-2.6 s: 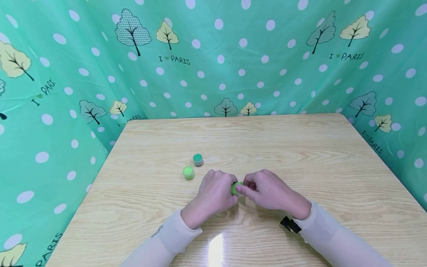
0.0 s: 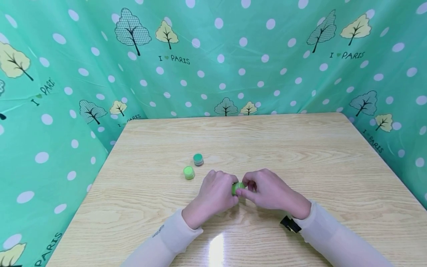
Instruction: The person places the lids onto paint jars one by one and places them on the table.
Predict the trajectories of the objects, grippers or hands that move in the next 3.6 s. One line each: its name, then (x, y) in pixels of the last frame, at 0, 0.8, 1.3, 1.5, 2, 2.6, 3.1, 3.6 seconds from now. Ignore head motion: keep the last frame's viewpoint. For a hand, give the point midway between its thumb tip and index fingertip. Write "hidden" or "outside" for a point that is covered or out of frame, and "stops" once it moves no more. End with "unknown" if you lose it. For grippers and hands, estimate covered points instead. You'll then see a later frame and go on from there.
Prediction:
light green paint jar with lid: (238, 188) (237, 188) (237, 189) (237, 189) (238, 188) (238, 187) (237, 186) (228, 180)
left hand: (231, 197) (231, 197) (233, 196) (232, 197) (233, 197) (232, 197) (235, 192) (224, 186)

